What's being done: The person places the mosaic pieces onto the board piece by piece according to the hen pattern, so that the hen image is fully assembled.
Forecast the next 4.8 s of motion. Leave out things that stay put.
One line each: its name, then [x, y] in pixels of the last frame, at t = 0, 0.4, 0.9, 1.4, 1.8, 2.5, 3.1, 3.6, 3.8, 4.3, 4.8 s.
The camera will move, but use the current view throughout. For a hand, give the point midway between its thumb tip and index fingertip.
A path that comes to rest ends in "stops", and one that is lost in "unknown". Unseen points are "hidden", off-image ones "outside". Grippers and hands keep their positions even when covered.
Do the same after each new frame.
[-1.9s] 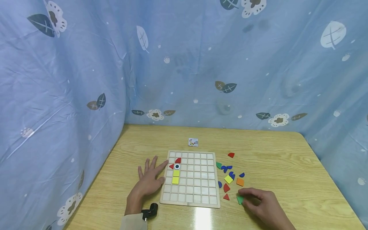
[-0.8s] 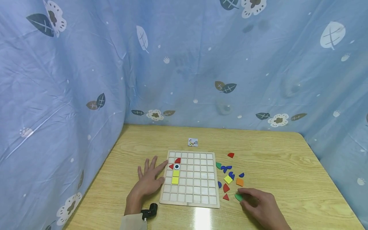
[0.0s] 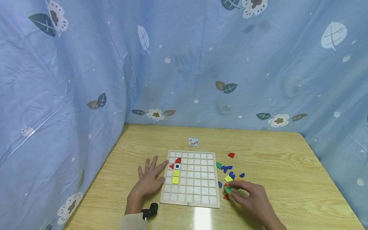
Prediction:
green quarter-circle tile: [228, 190] [213, 187] [192, 185] [176, 187] stops
right hand: [230, 192] [216, 189] [194, 186] [176, 187] [174, 190] [173, 190] [182, 191] [221, 188] [233, 188] [236, 187] [233, 183]

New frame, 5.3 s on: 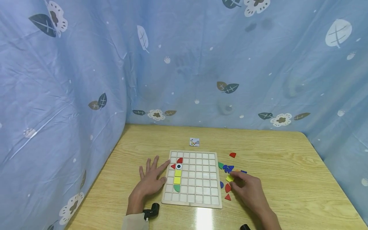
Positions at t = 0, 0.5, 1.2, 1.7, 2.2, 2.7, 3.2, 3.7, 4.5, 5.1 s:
yellow square tile: [229, 179] [232, 180] [211, 183] [190, 187] [184, 188] stops
right hand: [232, 180] [235, 181] [215, 184] [193, 188] [185, 189] [184, 190] [201, 182] [225, 169] [224, 167] [226, 166]

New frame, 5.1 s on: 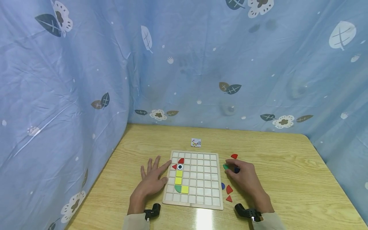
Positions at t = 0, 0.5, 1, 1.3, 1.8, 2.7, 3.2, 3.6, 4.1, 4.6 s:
green quarter-circle tile: [225, 167] [226, 169] [225, 169] [220, 173] [205, 185] [191, 190] stops
right hand: [228, 167] [226, 169] [225, 169] [220, 174] [204, 186] [190, 191] [190, 191] [190, 190] [199, 189] [228, 192]

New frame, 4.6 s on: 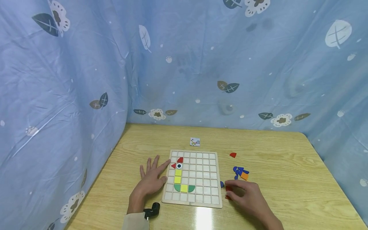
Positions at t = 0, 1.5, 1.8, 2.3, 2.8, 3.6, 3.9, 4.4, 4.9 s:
red quarter-circle tile: [228, 188] [236, 190] [235, 191] [235, 190] [235, 190] [234, 191] [234, 191] [232, 188] [216, 178]
right hand: [227, 190] [238, 191] [237, 191] [235, 191] [237, 190] [236, 191] [235, 191] [234, 189] [218, 179]

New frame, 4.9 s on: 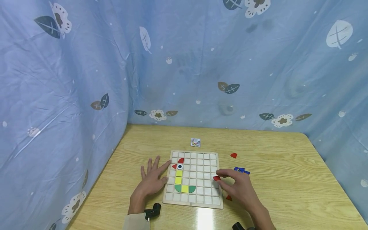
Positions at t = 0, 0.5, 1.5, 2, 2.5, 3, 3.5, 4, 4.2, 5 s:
red quarter-circle tile: [217, 178] [198, 175] [186, 179] stops
orange square tile: [245, 177] [245, 177] [245, 177] [245, 177] [245, 177] [245, 177] [245, 177] [245, 176] [245, 176] [231, 177]
right hand: [219, 179] [198, 176] [185, 180] [187, 180] [211, 181] [242, 182] [249, 180] [248, 177] [247, 177] [235, 179]

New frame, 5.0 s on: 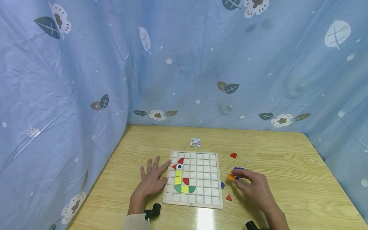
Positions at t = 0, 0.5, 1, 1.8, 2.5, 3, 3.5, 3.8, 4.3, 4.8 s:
orange square tile: [231, 177] [209, 178] [195, 182] stops
red quarter-circle tile: [233, 155] [233, 155] [233, 155] [233, 155] [233, 155] [233, 156] [233, 158] [234, 158] [228, 161] [227, 161]
right hand: [234, 179] [212, 179] [197, 182] [194, 182] [215, 167] [232, 159] [235, 158] [237, 159] [231, 165] [227, 160]

